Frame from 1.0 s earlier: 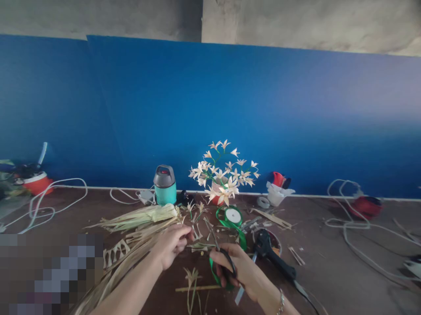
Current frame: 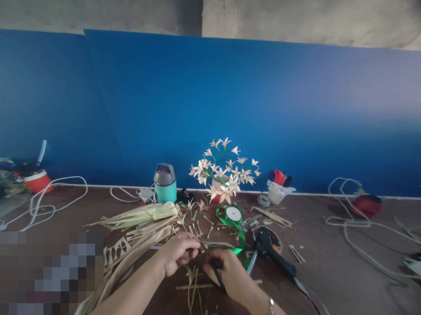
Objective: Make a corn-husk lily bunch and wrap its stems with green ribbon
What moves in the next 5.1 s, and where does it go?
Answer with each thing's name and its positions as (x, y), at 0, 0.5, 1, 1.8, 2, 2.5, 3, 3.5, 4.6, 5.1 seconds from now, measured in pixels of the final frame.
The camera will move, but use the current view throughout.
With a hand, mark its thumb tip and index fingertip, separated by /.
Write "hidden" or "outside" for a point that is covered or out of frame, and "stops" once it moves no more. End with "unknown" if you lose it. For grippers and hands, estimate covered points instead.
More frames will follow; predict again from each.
black-handled scissors: (212, 264) (212, 265) (213, 259) (211, 267) (211, 265) (211, 265) (215, 275) (218, 284) (210, 278) (210, 278)
left hand: (201, 245)/(198, 247) (200, 247)/(198, 250) (201, 244)/(200, 249) (201, 246)/(199, 250) (200, 246)/(199, 250) (201, 248)/(200, 252) (190, 224)/(193, 226) (198, 229)/(200, 233) unknown
right hand: (207, 269)/(207, 275) (206, 269)/(205, 275) (202, 265)/(206, 268) (207, 270)/(206, 274) (204, 268)/(204, 272) (207, 271)/(206, 278) (218, 286)/(220, 278) (221, 307)/(218, 271) (187, 227)/(187, 227) (197, 218)/(198, 225)

